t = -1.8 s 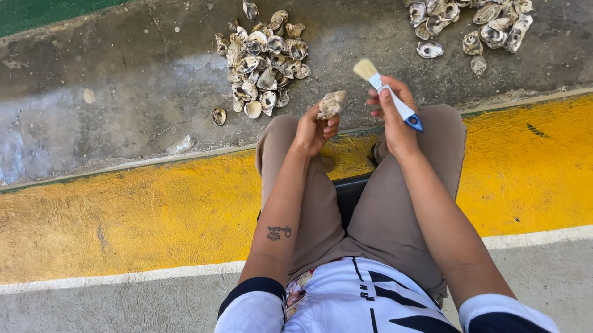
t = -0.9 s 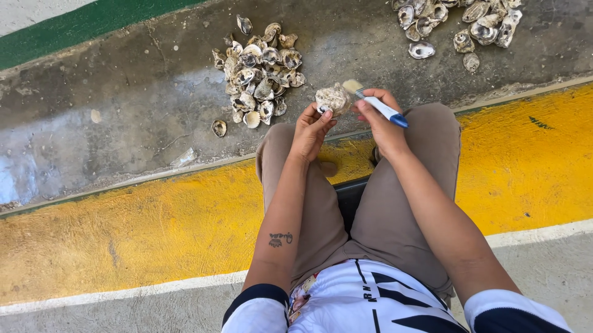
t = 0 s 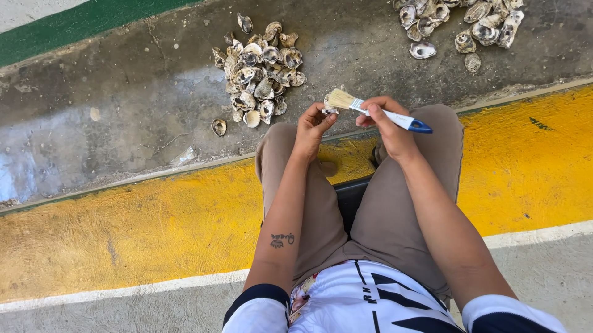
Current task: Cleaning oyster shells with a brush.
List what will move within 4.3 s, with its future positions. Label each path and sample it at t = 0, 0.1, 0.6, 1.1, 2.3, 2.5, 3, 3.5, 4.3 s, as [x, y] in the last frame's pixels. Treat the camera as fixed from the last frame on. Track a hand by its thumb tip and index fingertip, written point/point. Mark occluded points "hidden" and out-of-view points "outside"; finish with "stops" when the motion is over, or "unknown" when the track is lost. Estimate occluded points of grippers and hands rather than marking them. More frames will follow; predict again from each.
white paintbrush with blue tip: [378, 112] [382, 108] [374, 118] [366, 117] [368, 115] [353, 130] [353, 132] [352, 127] [387, 130]
rough oyster shell: [334, 102] [333, 101] [330, 99] [327, 97] [329, 98] [332, 96] [331, 95] [329, 93] [347, 112]
left hand: [336, 117]/[334, 110] [336, 116]/[333, 111] [331, 113]/[329, 108] [330, 112]/[327, 105] [330, 114]/[320, 112] [331, 118]/[326, 113] [330, 118]/[323, 114] [331, 115]/[322, 111] [346, 127]/[348, 110]
right hand: [372, 106]/[365, 107] [376, 101]/[369, 103] [363, 116]/[361, 110] [355, 122]/[352, 106] [356, 120]/[352, 113] [342, 138]/[337, 131] [341, 141]/[336, 133] [344, 135]/[339, 126] [372, 133]/[370, 121]

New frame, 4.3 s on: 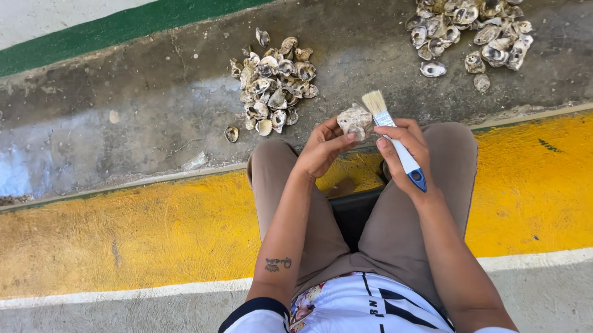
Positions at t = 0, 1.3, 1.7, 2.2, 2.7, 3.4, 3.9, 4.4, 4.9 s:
white paintbrush with blue tip: [394, 140] [379, 168] [381, 170] [396, 160] [380, 174] [403, 156] [403, 148] [414, 140] [411, 147]
rough oyster shell: [355, 122] [343, 99] [344, 102] [340, 109] [348, 105] [351, 108] stops
left hand: [353, 136]/[356, 120] [329, 113]/[332, 103] [328, 113]/[333, 98] [329, 110]/[337, 98] [356, 133]/[349, 110] [350, 133]/[347, 111] stops
right hand: [380, 141]/[378, 130] [365, 172]/[361, 157] [368, 175]/[363, 162] [377, 162]/[376, 148] [363, 181]/[358, 166] [386, 156]/[385, 141] [387, 150]/[386, 135] [396, 134]/[398, 124] [389, 141]/[392, 129]

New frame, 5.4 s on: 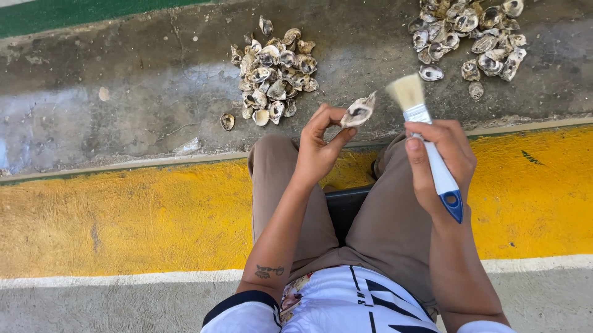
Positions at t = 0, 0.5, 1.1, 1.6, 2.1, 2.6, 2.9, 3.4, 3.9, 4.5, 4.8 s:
white paintbrush with blue tip: [429, 145] [440, 144] [416, 158] [405, 177] [412, 169] [433, 184] [467, 148] [475, 147] [468, 152] [461, 155] [447, 170]
rough oyster shell: [359, 111] [358, 114] [353, 114] [353, 107] [354, 111] [365, 113] [363, 110] [370, 116] [360, 115] [367, 115] [373, 111]
left hand: [357, 132]/[355, 120] [353, 134]/[343, 129] [351, 134]/[341, 130] [336, 129]/[340, 105] [336, 128]/[341, 102] [348, 132]/[348, 98] [348, 129]/[346, 94] [354, 135]/[349, 97] [348, 134]/[342, 97] [354, 135]/[349, 98] [357, 136]/[351, 96]
right hand: [409, 137]/[409, 128] [428, 134]/[419, 128] [401, 153]/[393, 144] [385, 182]/[381, 157] [395, 169]/[391, 149] [414, 176]/[408, 164] [452, 137]/[454, 122] [453, 129]/[465, 122] [447, 135]/[457, 132] [440, 136]/[448, 125] [414, 156]/[416, 147]

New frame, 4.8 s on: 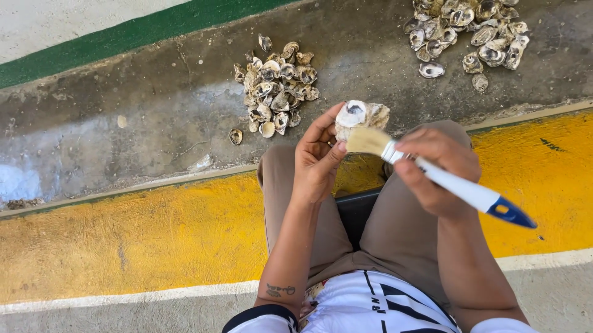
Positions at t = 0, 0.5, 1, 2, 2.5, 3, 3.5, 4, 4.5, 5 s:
white paintbrush with blue tip: [434, 173] [443, 171] [446, 151] [429, 132] [432, 131] [412, 156] [413, 162] [416, 159] [423, 151] [407, 137]
rough oyster shell: [360, 120] [347, 118] [349, 123] [347, 125] [362, 144] [334, 131] [331, 130] [334, 130] [334, 135] [342, 125]
left hand: [348, 145]/[339, 107] [341, 141]/[328, 107] [342, 143]/[330, 107] [346, 149]/[329, 112] [363, 163]/[357, 139] [344, 145]/[329, 134] [337, 148]/[322, 131] [340, 148]/[324, 130] [339, 150]/[324, 133] [338, 133]/[335, 125]
right hand: [400, 161]/[402, 152] [414, 161]/[413, 148] [425, 136]/[421, 129] [401, 133]/[412, 108] [396, 136]/[409, 113] [382, 149]/[385, 134] [386, 157]/[386, 142] [388, 152]/[388, 140] [391, 139]/[395, 130] [391, 130]/[384, 113]

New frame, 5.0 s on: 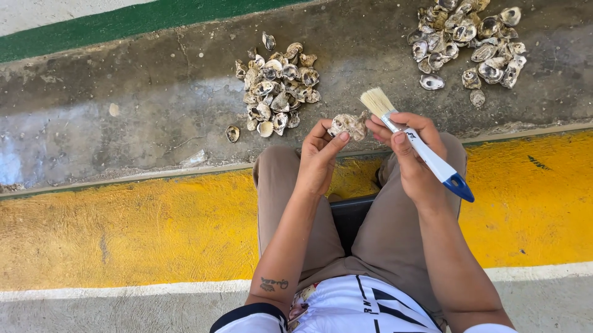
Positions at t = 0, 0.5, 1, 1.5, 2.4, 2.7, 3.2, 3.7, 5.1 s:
white paintbrush with blue tip: [415, 142] [397, 166] [428, 152] [429, 151] [410, 169] [432, 165] [435, 176] [443, 177] [449, 155]
rough oyster shell: [348, 127] [345, 114] [342, 117] [343, 116] [352, 120] [350, 124] [352, 129] [360, 135] [361, 132]
left hand: [344, 135]/[341, 126] [342, 139]/[335, 127] [329, 132]/[326, 128] [324, 124]/[327, 120] [333, 125]/[330, 127] [333, 127]/[329, 128] [334, 128]/[334, 123] [342, 134]/[340, 126] [346, 135]/[347, 127]
right hand: [401, 134]/[393, 117] [372, 159]/[370, 145] [411, 146]/[402, 128] [406, 139]/[404, 124] [383, 152]/[385, 146] [400, 148]/[401, 140] [404, 162]/[402, 155] [412, 158]/[412, 153] [424, 134]/[429, 127]

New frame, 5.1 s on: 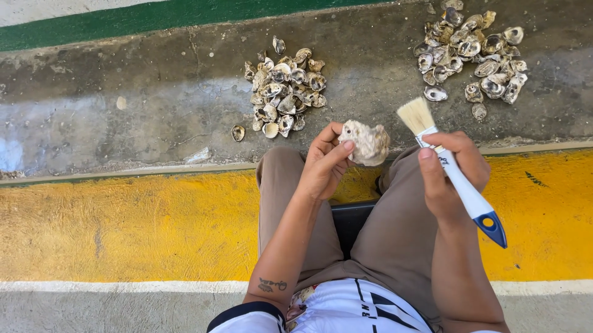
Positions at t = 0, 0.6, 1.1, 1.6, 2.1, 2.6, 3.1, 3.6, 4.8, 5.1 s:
white paintbrush with blue tip: [449, 167] [428, 169] [429, 177] [433, 175] [440, 180] [444, 177] [437, 182] [420, 197] [393, 179] [423, 153]
rough oyster shell: [365, 142] [372, 145] [371, 154] [372, 159] [371, 156] [372, 155] [362, 132] [359, 128] [339, 117] [347, 122]
left hand: [350, 145]/[351, 138] [370, 161]/[366, 140] [373, 169]/[371, 148] [373, 176]/[373, 155] [373, 176]/[372, 155] [376, 176]/[374, 155] [363, 153]/[359, 129] [364, 150]/[358, 126] [322, 122]/[320, 123] [325, 121]/[327, 122]
right hand: [425, 146]/[430, 140] [409, 150]/[413, 143] [408, 156]/[408, 151] [409, 157]/[413, 149] [416, 159]/[418, 153] [421, 159]/[424, 151] [413, 160]/[416, 151] [394, 178]/[395, 169] [369, 171]/[372, 159] [398, 141]/[407, 129]

